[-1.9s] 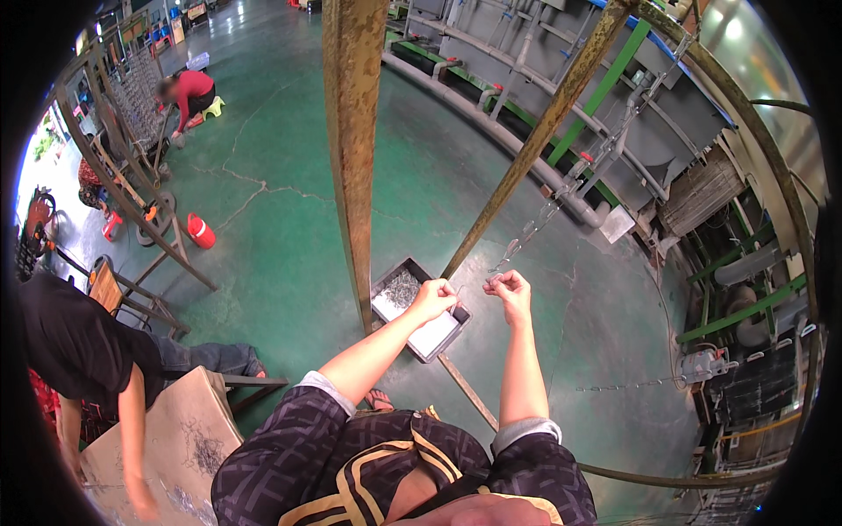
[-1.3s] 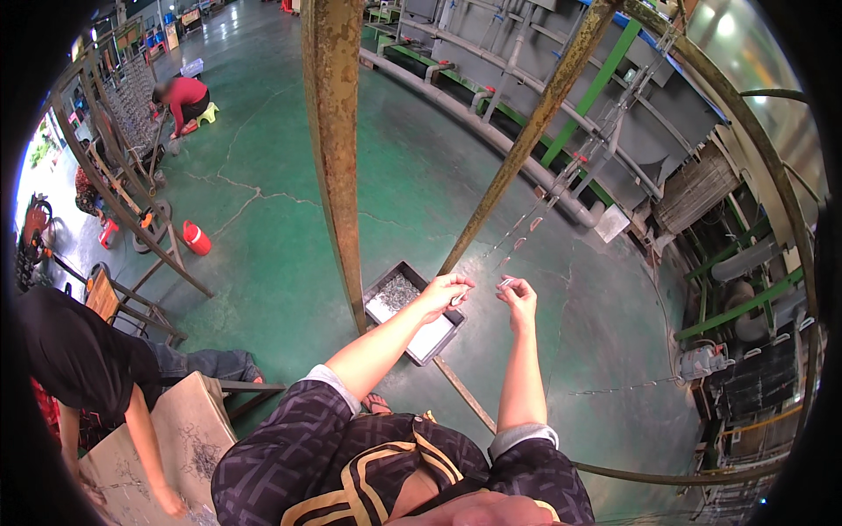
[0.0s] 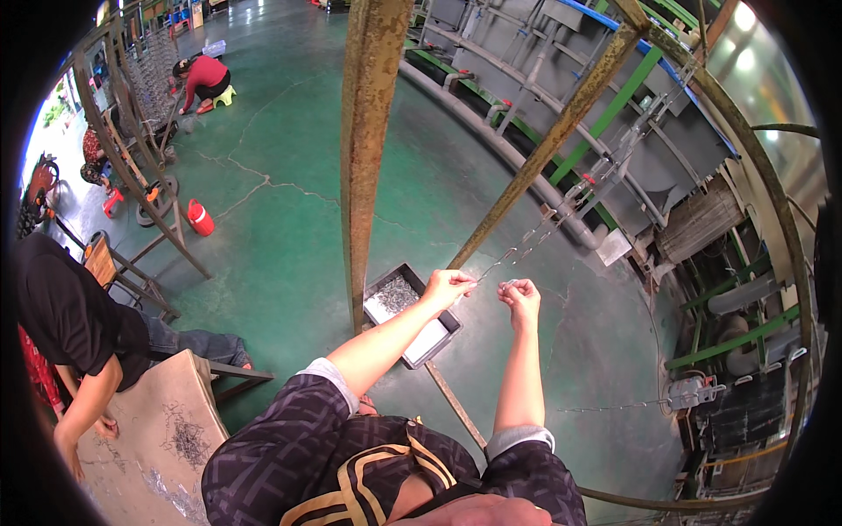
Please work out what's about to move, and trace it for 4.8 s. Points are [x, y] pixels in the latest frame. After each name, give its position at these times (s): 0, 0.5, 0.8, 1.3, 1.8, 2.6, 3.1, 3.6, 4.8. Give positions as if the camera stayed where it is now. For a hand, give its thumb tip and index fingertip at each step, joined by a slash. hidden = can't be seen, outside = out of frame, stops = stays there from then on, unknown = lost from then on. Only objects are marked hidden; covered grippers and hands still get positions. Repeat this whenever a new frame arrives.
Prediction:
handful of small silver metal pieces: [466, 288] [471, 295] [477, 300] hidden hidden hidden [435, 354] hidden hidden
left hand: [474, 286]/[473, 283] [476, 295]/[475, 291] [478, 299]/[479, 298] [483, 302]/[480, 299] [485, 296]/[482, 292] [474, 305]/[473, 288] [430, 355]/[429, 351] [385, 370]/[384, 367] [375, 306]/[361, 299]
right hand: [506, 286]/[512, 282] [485, 297]/[480, 301] [488, 294]/[486, 299] [512, 273]/[514, 267] [497, 284]/[498, 287] [502, 293]/[506, 291] [433, 359]/[436, 342] [380, 376]/[372, 355] [393, 439]/[399, 433]

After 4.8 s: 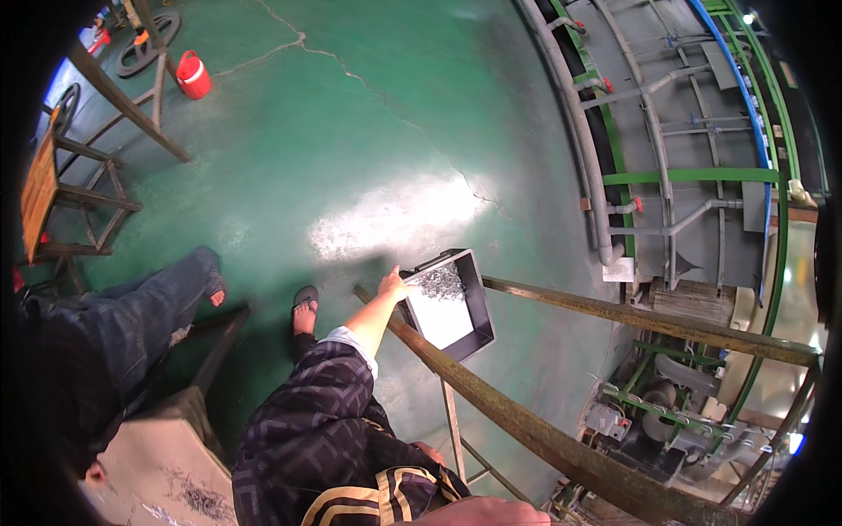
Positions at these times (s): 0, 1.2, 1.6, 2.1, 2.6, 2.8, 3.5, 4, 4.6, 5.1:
black plastic crate of metal hooks: [445, 306] [321, 107] [269, 46] outside outside outside outside outside outside outside
left hand: [414, 287]/[395, 265] [254, 143]/[250, 141] [208, 97]/[208, 98] [212, 19]/[210, 23] outside outside outside outside outside outside
right hand: [408, 456]/[409, 445] [366, 291]/[355, 286] [343, 204]/[344, 197] [359, 25]/[358, 18] outside outside outside outside outside outside

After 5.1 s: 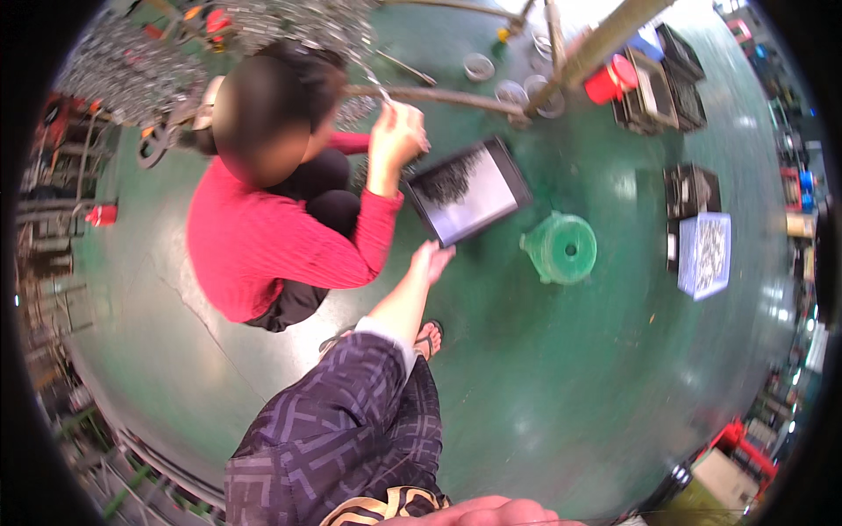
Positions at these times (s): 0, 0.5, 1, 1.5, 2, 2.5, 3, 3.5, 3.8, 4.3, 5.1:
left hand: [432, 245]/[435, 243] [247, 416]/[252, 410] [209, 444]/[209, 437] [163, 419]/[166, 417] [99, 374]/[101, 373] [37, 299]/[38, 298] [33, 288]/[34, 288] unknown
right hand: [387, 434]/[393, 424] [407, 393]/[410, 375] [218, 366]/[212, 356] [114, 300]/[116, 301] [64, 305]/[66, 306] [41, 297]/[40, 297] [36, 287]/[37, 287] unknown

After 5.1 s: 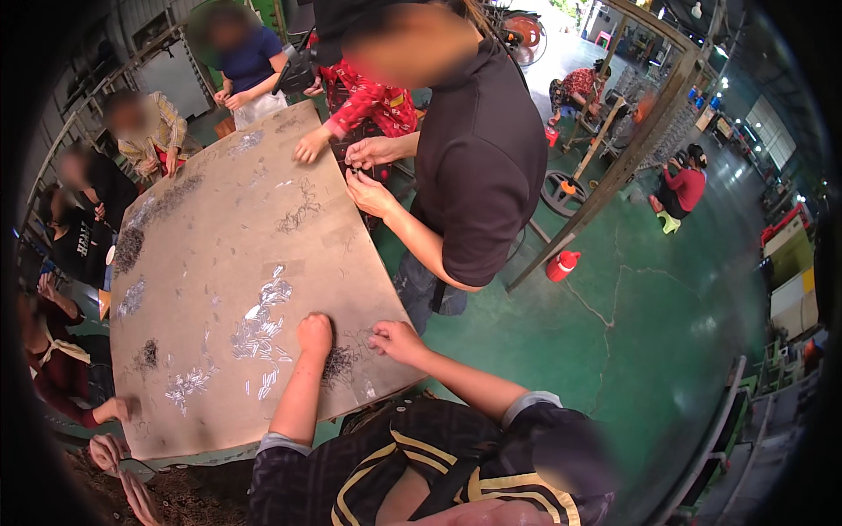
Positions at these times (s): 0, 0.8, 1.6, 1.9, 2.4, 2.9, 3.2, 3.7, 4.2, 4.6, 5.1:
short chain of dark wire hooks: hidden [300, 351] [269, 360] [267, 362] [271, 342] [266, 351] [268, 352] [272, 358] [276, 354] [280, 350] [281, 322]
left hand: [320, 321]/[321, 324] [288, 347]/[287, 349] [255, 358]/[253, 358] [257, 362]/[254, 362] [249, 354]/[244, 352] [255, 349]/[256, 351] [258, 352]/[260, 353] [252, 354]/[250, 356] [255, 363]/[253, 364] [272, 361]/[269, 361] [278, 333]/[274, 331]
right hand: [371, 338]/[374, 338] [303, 354]/[307, 354] [278, 363]/[277, 368] [273, 361]/[272, 368] [274, 340]/[272, 343] [276, 355]/[274, 349] [278, 355]/[275, 349] [286, 357]/[285, 350] [309, 356]/[308, 352] [287, 348]/[285, 346] [284, 319]/[283, 316]

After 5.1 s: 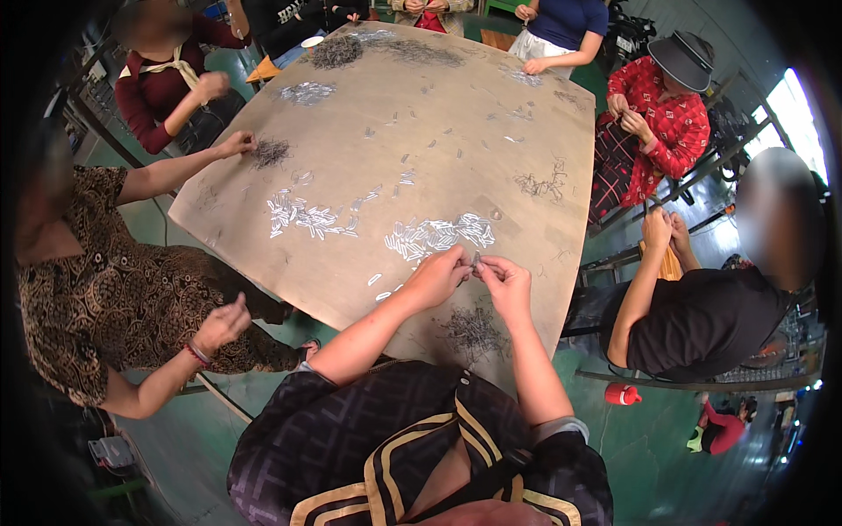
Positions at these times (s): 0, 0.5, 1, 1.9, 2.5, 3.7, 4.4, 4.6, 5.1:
short chain of dark wire hooks: [475, 264] [541, 261] [523, 265] [450, 248] [425, 257] [405, 233] [417, 235] [436, 230] [476, 222]
left hand: [466, 271]/[464, 266] [488, 302]/[487, 299] [474, 300]/[472, 299] [442, 249]/[438, 245] [423, 257]/[419, 253] [402, 234]/[399, 230] [414, 239]/[411, 234] [431, 237]/[427, 229] [464, 232]/[463, 226]
right hand: [480, 265]/[479, 260] [543, 264]/[543, 261] [526, 266]/[527, 262] [461, 265]/[462, 261] [437, 271]/[439, 268] [424, 269]/[436, 265] [435, 257]/[437, 255] [452, 227]/[454, 227] [483, 221]/[484, 218]

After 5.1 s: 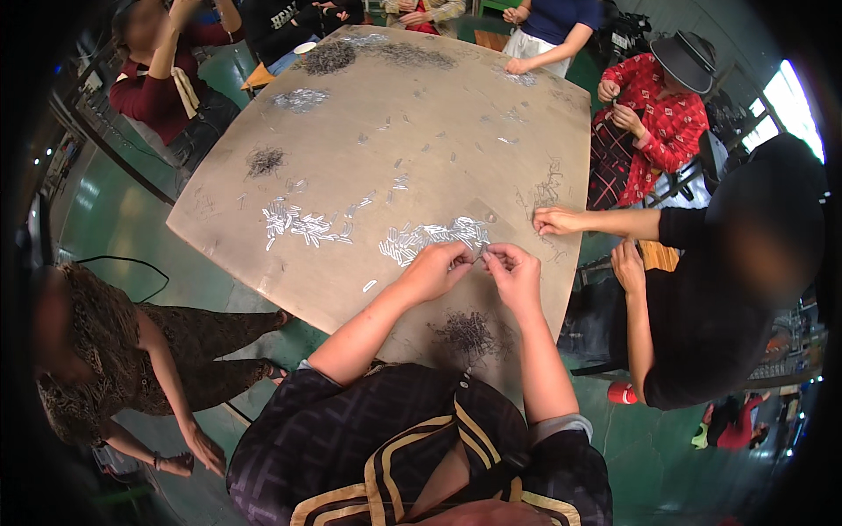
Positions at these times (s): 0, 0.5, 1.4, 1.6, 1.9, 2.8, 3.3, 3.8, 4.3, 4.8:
short chain of dark wire hooks: [480, 256] [548, 254] [504, 262] [487, 250] [473, 247] [437, 230] [457, 239] [482, 235] [517, 243] [532, 249]
left hand: [468, 267]/[466, 260] [494, 311]/[492, 306] [478, 267]/[479, 264] [478, 247]/[478, 240] [465, 239]/[460, 234] [432, 228]/[427, 226] [450, 240]/[448, 238] [477, 251]/[475, 244] [491, 266]/[493, 259] [497, 320]/[493, 319]
right hand: [487, 255]/[488, 251] [556, 254]/[558, 251] [521, 260]/[523, 255] [497, 255]/[498, 247] [484, 254]/[485, 246] [458, 270]/[457, 268] [477, 240]/[480, 237] [488, 231]/[489, 227] [525, 233]/[529, 229] [554, 231]/[558, 226]

